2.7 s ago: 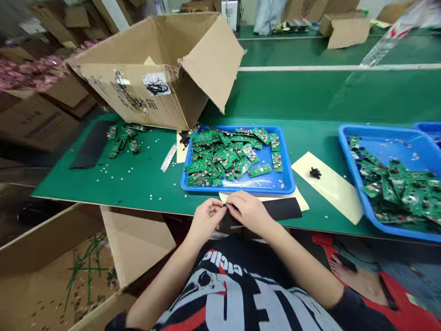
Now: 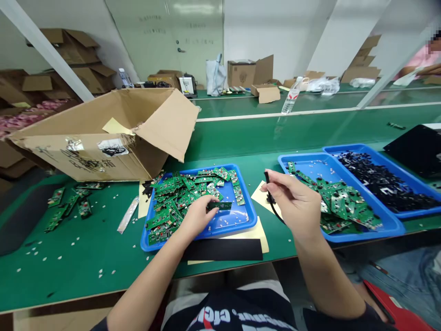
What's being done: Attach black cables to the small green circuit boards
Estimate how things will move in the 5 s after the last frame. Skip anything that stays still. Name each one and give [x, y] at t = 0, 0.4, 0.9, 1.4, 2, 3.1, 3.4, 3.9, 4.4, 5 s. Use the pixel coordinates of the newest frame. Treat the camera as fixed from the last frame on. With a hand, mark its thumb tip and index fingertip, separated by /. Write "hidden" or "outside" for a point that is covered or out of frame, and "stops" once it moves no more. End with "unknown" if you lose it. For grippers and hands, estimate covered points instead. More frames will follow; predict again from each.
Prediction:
thin black strip: [271, 202] [253, 177] [246, 153] [240, 157] [239, 156] [237, 155] [237, 155] [234, 147] [238, 152] [229, 162]
small green circuit board: [220, 205] [219, 168] [219, 168] [223, 171] [224, 172] [221, 171] [217, 173] [213, 177] [213, 174] [215, 172]
left hand: [217, 207]/[220, 203] [216, 172]/[206, 158] [219, 160]/[218, 144] [223, 161]/[225, 149] [222, 160]/[225, 151] [219, 157]/[224, 150] [220, 157]/[224, 148] [221, 158]/[221, 138] [224, 157]/[224, 159] [227, 160]/[221, 171]
right hand: [267, 187]/[270, 165] [245, 158]/[240, 158] [236, 153]/[228, 152] [230, 158]/[224, 160] [229, 156]/[225, 160] [230, 156]/[224, 158] [229, 155]/[224, 158] [228, 153]/[228, 121] [228, 159]/[223, 152] [241, 161]/[230, 166]

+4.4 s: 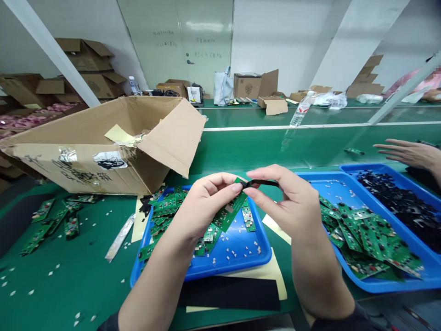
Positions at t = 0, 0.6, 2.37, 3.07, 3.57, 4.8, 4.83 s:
thin black strip: [265, 182] [252, 192] [256, 212] [247, 192] [274, 193] [331, 186] [331, 187]
small green circuit board: [230, 207] [234, 206] [235, 188] [236, 188] [242, 186] [238, 206] [238, 206]
left hand: [245, 186]/[243, 186] [250, 192]/[241, 204] [234, 185]/[241, 176] [239, 192]/[240, 181] [251, 204]/[247, 172] [249, 199]/[262, 204] [250, 200]/[263, 207]
right hand: [250, 189]/[244, 180] [267, 192]/[253, 200] unknown

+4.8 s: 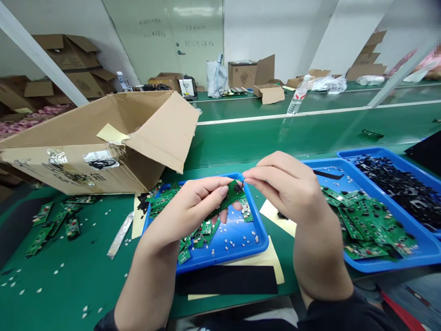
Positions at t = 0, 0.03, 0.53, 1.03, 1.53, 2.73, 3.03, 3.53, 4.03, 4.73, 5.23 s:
thin black strip: [318, 173] [318, 174] [247, 166] [262, 204] [251, 198] [249, 180] [247, 181] [263, 171] [293, 214] hidden hidden
small green circuit board: [226, 199] [226, 199] [226, 189] [227, 177] [222, 176] [230, 172] [231, 175] [237, 189] [273, 221] [378, 208] hidden
left hand: [236, 191]/[251, 195] [238, 192]/[252, 198] [228, 190]/[238, 196] [229, 183]/[237, 165] [225, 180]/[225, 164] [231, 183]/[235, 159] [230, 180]/[238, 165] [226, 175]/[227, 158] [269, 203]/[277, 192] [223, 188]/[219, 179] [218, 179]/[217, 180]
right hand: [251, 180]/[245, 185] [250, 180]/[244, 185] [237, 188]/[217, 178] [272, 181]/[261, 157] [237, 183]/[237, 187] [242, 174]/[233, 181] [248, 168]/[243, 181] [244, 188]/[249, 162] [278, 227]/[284, 205] [367, 206]/[380, 190] [288, 190]/[285, 180]

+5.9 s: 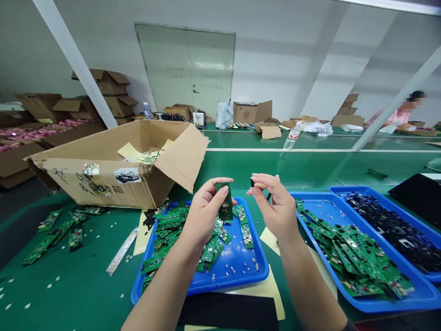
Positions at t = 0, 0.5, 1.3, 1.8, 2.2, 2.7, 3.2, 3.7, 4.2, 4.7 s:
thin black strip: [252, 185] [242, 184] [258, 192] [242, 193] [257, 204] [256, 205] [256, 204] [256, 203] [262, 188] [267, 196]
small green circuit board: [225, 201] [227, 203] [230, 208] [233, 204] [234, 204] [235, 204] [234, 201] [232, 201] [234, 197] [243, 196]
left hand: [233, 187]/[232, 181] [234, 191]/[237, 183] [238, 196]/[241, 188] [236, 193]/[237, 187] [235, 191]/[236, 181] [236, 191]/[239, 182] [233, 189]/[235, 181] [237, 189]/[238, 183] [238, 191]/[238, 187] [244, 201]/[253, 196]
right hand: [253, 191]/[249, 184] [244, 190]/[238, 181] [250, 193]/[245, 184] [244, 194]/[238, 197] [243, 192]/[239, 197] [242, 193]/[239, 197] [242, 190]/[236, 190] [244, 188]/[239, 190] [271, 181]/[281, 159] [252, 195]/[251, 198]

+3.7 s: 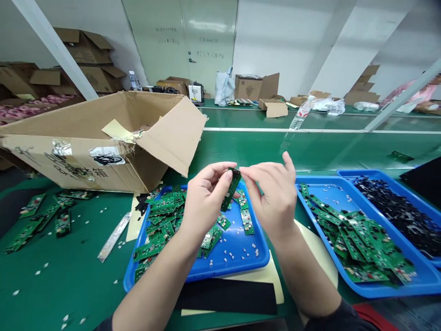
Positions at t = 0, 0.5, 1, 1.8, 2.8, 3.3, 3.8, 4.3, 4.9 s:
thin black strip: [260, 191] [270, 173] [276, 183] [281, 207] [259, 186] [254, 189] [287, 188] [276, 203] [259, 216]
small green circuit board: [230, 189] [232, 184] [244, 184] [245, 182] [240, 184] [241, 186] [246, 186] [243, 196] [240, 225]
left hand: [237, 174]/[238, 167] [238, 177]/[238, 171] [245, 190]/[257, 183] [248, 192]/[253, 172] [241, 185]/[246, 179] [241, 190]/[244, 180] [249, 197]/[250, 176] [254, 212]/[248, 180] [238, 218]/[239, 199]
right hand: [245, 173]/[239, 175] [284, 164]/[302, 133] [256, 182]/[254, 186] [300, 170]/[271, 166] [255, 187]/[254, 174] [253, 192]/[250, 171] [259, 188]/[257, 169] [252, 198]/[247, 197] [245, 212]/[242, 218]

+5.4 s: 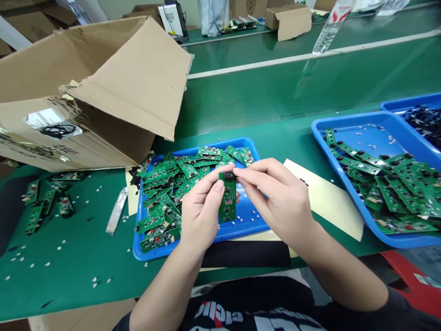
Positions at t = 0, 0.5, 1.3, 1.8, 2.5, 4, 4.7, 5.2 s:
thin black strip: [233, 175] [239, 183] [257, 188] [265, 209] [255, 197] hidden hidden hidden
small green circuit board: [227, 197] [229, 201] [228, 194] [232, 187] [219, 192] [239, 201] [349, 172] hidden
left hand: [222, 181]/[231, 167] [230, 185]/[241, 176] [238, 200]/[248, 181] [230, 192]/[245, 186] [230, 188]/[232, 180] [227, 188]/[232, 176] [230, 179]/[234, 176] [218, 179]/[212, 166]
right hand: [247, 178]/[228, 173] [248, 180]/[232, 180] [375, 128]/[282, 121] [258, 172]/[244, 168] [241, 191]/[241, 190] [269, 157]/[264, 164] [323, 175]/[343, 163] [364, 162]/[365, 157]

